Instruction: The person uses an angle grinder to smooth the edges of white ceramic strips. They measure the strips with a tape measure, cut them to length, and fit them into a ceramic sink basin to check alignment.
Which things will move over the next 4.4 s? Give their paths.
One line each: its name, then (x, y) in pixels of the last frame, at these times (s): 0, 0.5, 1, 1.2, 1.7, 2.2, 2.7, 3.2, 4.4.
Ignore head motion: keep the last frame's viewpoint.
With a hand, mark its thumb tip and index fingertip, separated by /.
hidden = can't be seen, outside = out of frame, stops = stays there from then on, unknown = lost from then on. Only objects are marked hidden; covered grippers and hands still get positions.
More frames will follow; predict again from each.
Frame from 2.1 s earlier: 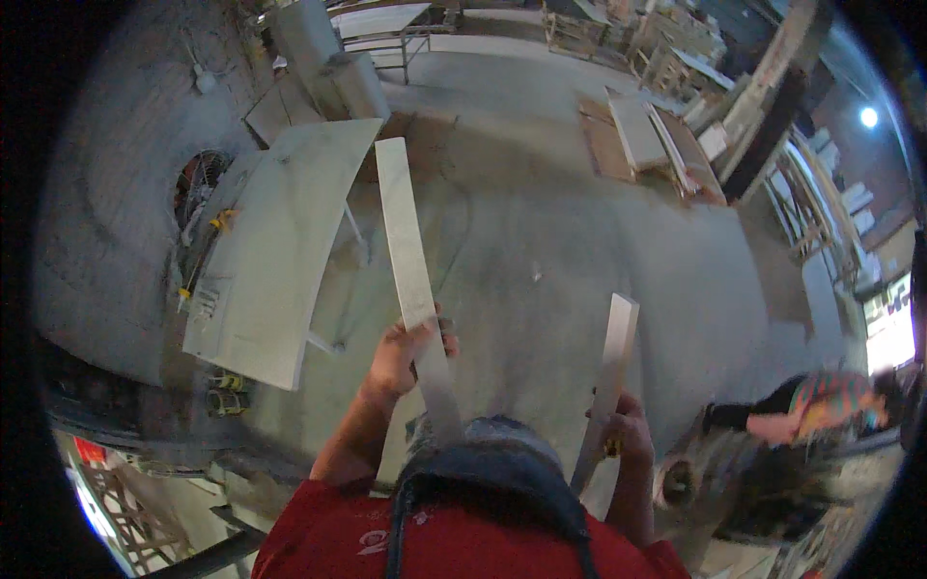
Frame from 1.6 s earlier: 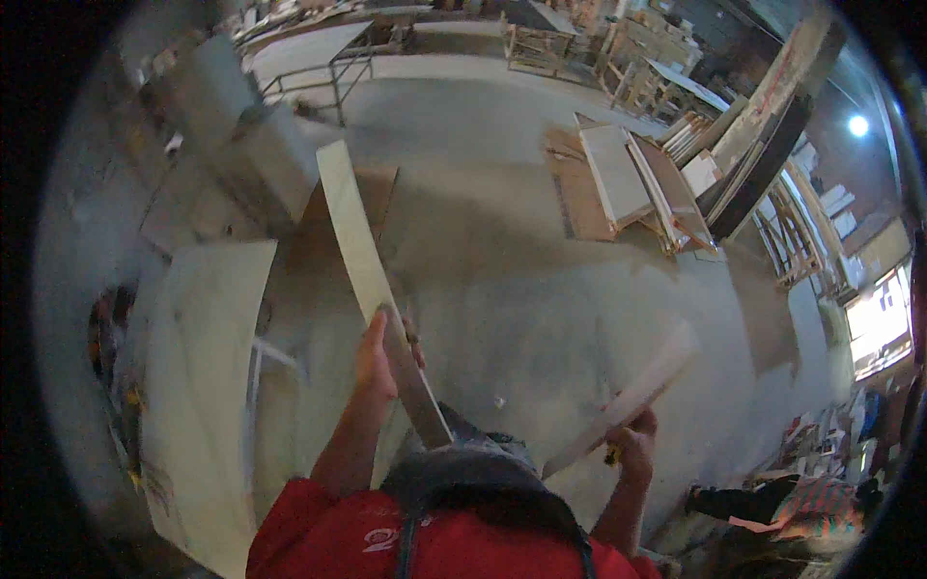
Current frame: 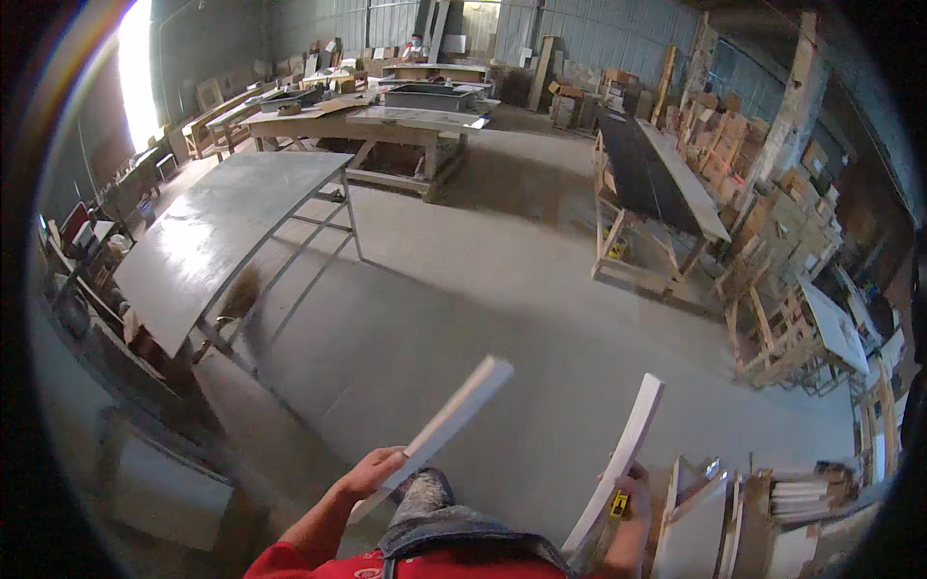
long white ceramic strip: (416, 452) (446, 283) (525, 181) (534, 166) (546, 100) (515, 87) (498, 100) (467, 90) (377, 69)
long white ceramic strip: (620, 466) (599, 279) (578, 180) (575, 161) (589, 132) (570, 102) (549, 92) (492, 76) (390, 69)
yellow tape measure: (618, 504) (606, 298) (584, 189) (578, 170) (589, 138) (572, 105) (552, 92) (497, 77) (397, 70)
left hand: (409, 454)/(427, 463) (467, 283)/(464, 296) (522, 175)/(525, 188) (534, 162)/(535, 170) (545, 97)/(547, 103) (508, 79)/(513, 82) (488, 94)/(494, 95) (464, 87)/(462, 89) (379, 68)/(377, 70)
right hand: (617, 485)/(613, 462) (601, 282)/(596, 278) (578, 181)/(575, 183) (576, 161)/(573, 166) (588, 129)/(591, 132) (571, 98)/(573, 100) (549, 87)/(550, 89) (493, 73)/(489, 76) (393, 69)/(389, 71)

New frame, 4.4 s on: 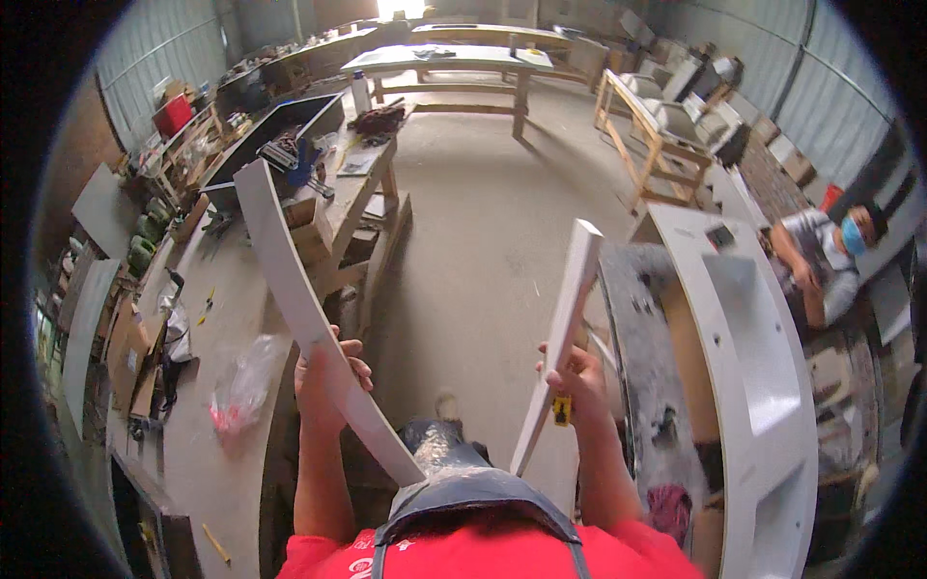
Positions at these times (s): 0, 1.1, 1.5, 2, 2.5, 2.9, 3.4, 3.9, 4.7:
long white ceramic strip: (316, 340) (541, 102) (595, 91) (656, 95) (682, 112) (698, 112) (688, 108) (684, 121) (690, 126)
long white ceramic strip: (559, 350) (625, 133) (663, 137) (711, 150) (735, 163) (746, 158) (721, 134) (693, 113) (660, 101)
yellow tape measure: (561, 410) (609, 117) (644, 107) (696, 121) (732, 140) (742, 142) (727, 134) (700, 114) (665, 96)
left hand: (316, 348)/(336, 331) (529, 112)/(533, 118) (587, 98)/(588, 104) (652, 101)/(652, 105) (682, 114)/(679, 115) (698, 117)/(695, 119) (693, 115)/(684, 114) (683, 121)/(675, 122) (691, 125)/(686, 129)
right hand: (547, 376)/(542, 348) (616, 130)/(622, 134) (650, 133)/(658, 140) (698, 145)/(705, 152) (730, 159)/(735, 164) (741, 157)/(745, 159) (720, 135)/(721, 136) (692, 113)/(691, 112) (658, 101)/(657, 102)

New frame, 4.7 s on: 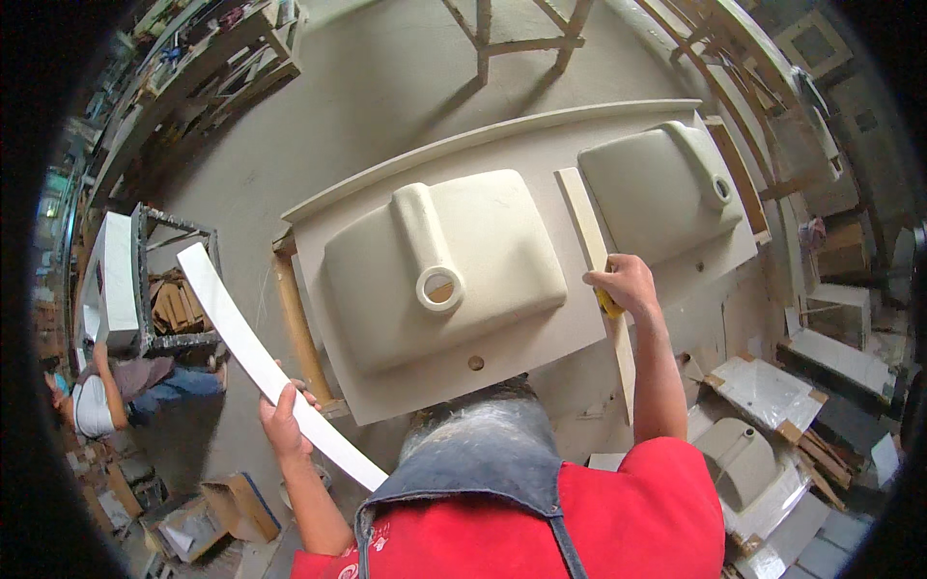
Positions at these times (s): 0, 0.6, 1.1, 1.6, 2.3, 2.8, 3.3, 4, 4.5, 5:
long white ceramic strip: (269, 376) (429, 242) (566, 222) (557, 216) (571, 219) (583, 221) stops
long white ceramic strip: (607, 289) (678, 397) (716, 405) (720, 363) (661, 272) (519, 314) (404, 419) (439, 483) (389, 476) (244, 383)
yellow tape measure: (607, 301) (674, 440) (705, 448) (726, 408) (715, 330) (648, 295) (658, 285) stops
left hand: (290, 387)/(276, 364) (426, 247)/(437, 238) (582, 211)/(554, 199) (561, 206)/(530, 202) (670, 353)/(659, 310) (583, 351)/(568, 311) (455, 417)/(420, 401) (346, 517)/(364, 484) (303, 455)/(312, 436) (190, 310)/(190, 302)
right hand: (589, 278)/(604, 280) (670, 406)/(668, 381) (710, 427)/(708, 404) (715, 392)/(711, 372) (693, 305)/(675, 274) (650, 267)/(652, 263) (524, 407)/(503, 375) (562, 464)/(562, 435) (477, 497)/(479, 475) (288, 445)/(294, 421)

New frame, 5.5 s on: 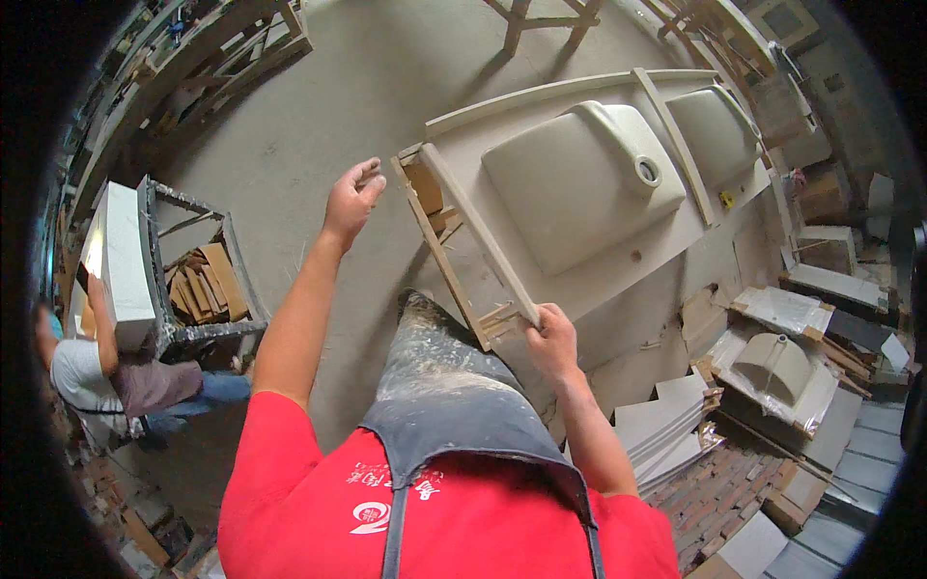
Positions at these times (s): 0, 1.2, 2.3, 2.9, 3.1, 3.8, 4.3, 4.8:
long white ceramic strip: (482, 236) (474, 207) (484, 235) (484, 247) (486, 244) (483, 226) (485, 234) (486, 247)
left hand: (380, 178)/(377, 160) (434, 144)/(444, 137) (427, 140)/(445, 133) (427, 133)/(433, 133) (430, 136)/(436, 135) (437, 139)/(434, 141) (431, 139)/(441, 125) (429, 136)/(435, 138)
right hand: (526, 322)/(523, 309) (508, 288)/(512, 272) (508, 292)/(516, 273) (538, 361)/(547, 348) (542, 366)/(549, 352) (542, 367)/(553, 357) (541, 366)/(553, 354) (540, 363)/(548, 349)

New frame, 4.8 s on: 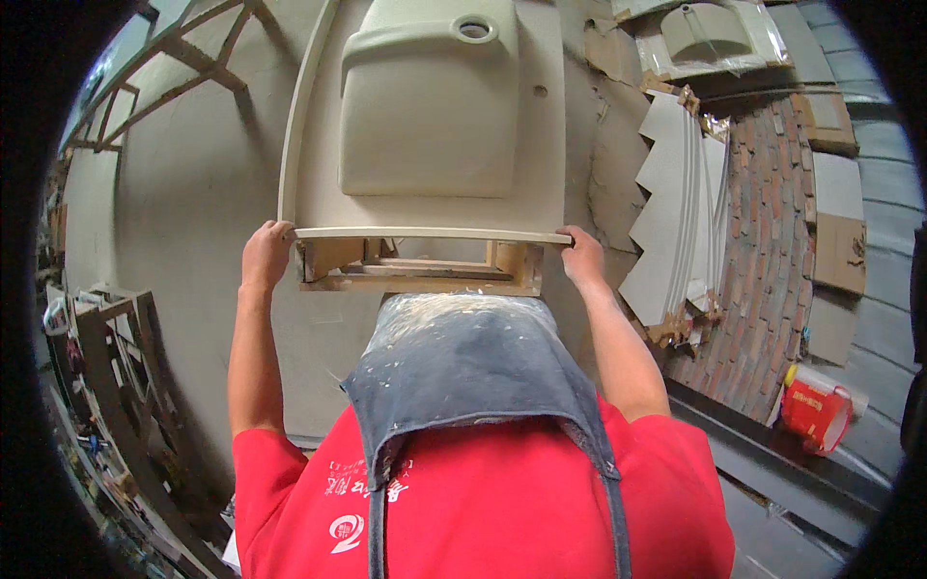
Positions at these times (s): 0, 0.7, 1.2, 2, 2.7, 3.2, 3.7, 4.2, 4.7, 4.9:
long white ceramic strip: (432, 234) (422, 235) (416, 233) (422, 237) (422, 237) (424, 263) (431, 280) (427, 283) (421, 307) (412, 314)
left hand: (287, 236)/(291, 230) (292, 239)/(296, 234) (289, 251)/(273, 221) (367, 287)/(336, 288) (505, 266)/(475, 266) (319, 246)/(310, 278) (304, 263)/(302, 278) (303, 269)/(302, 285) (292, 276)/(294, 299) (286, 301)/(283, 326)
right hand: (569, 247)/(561, 231) (565, 251)/(559, 233) (567, 251)/(568, 228) (606, 274)/(609, 257) (646, 220)/(641, 206) (679, 187)/(677, 181) (682, 142)/(677, 138) (679, 138)/(673, 134) (662, 117)/(657, 111) (616, 50)/(613, 46)

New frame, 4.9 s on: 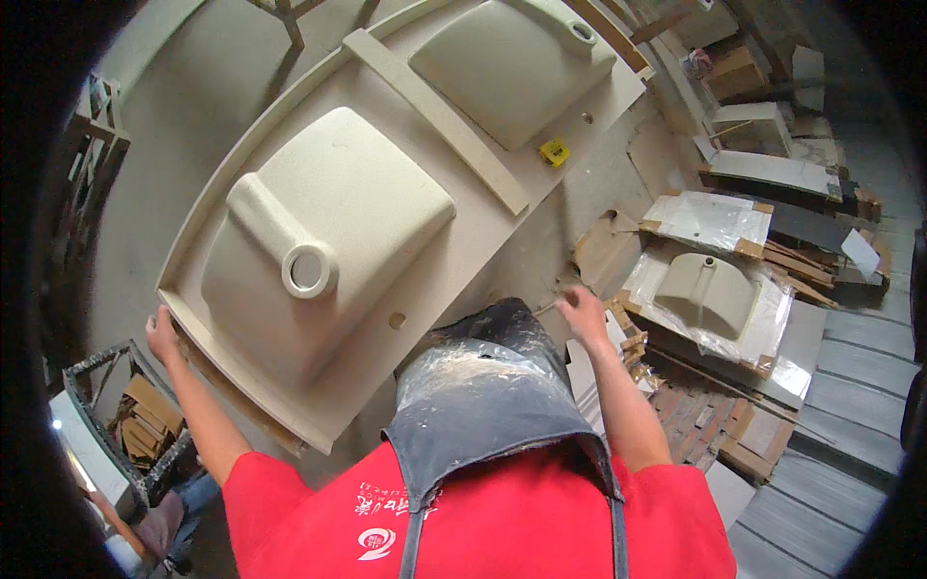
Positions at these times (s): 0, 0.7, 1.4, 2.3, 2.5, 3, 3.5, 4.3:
long white ceramic strip: (440, 117) (429, 117) (633, 27) (598, 23) (598, 28) (586, 21) stops
left hand: (161, 305)/(154, 314) (360, 420)/(328, 431) (407, 203)/(376, 195) (516, 188)/(488, 183) (506, 195)/(479, 189) (512, 195)/(482, 190) (516, 201)/(484, 200) (519, 186)/(489, 183)
right hand: (558, 302)/(564, 291) (459, 200)/(464, 177) (642, 119)/(639, 110) (621, 84)/(622, 83) (625, 90)/(624, 89) (617, 85)/(613, 81) (612, 79)/(609, 74) (608, 77)/(609, 72)

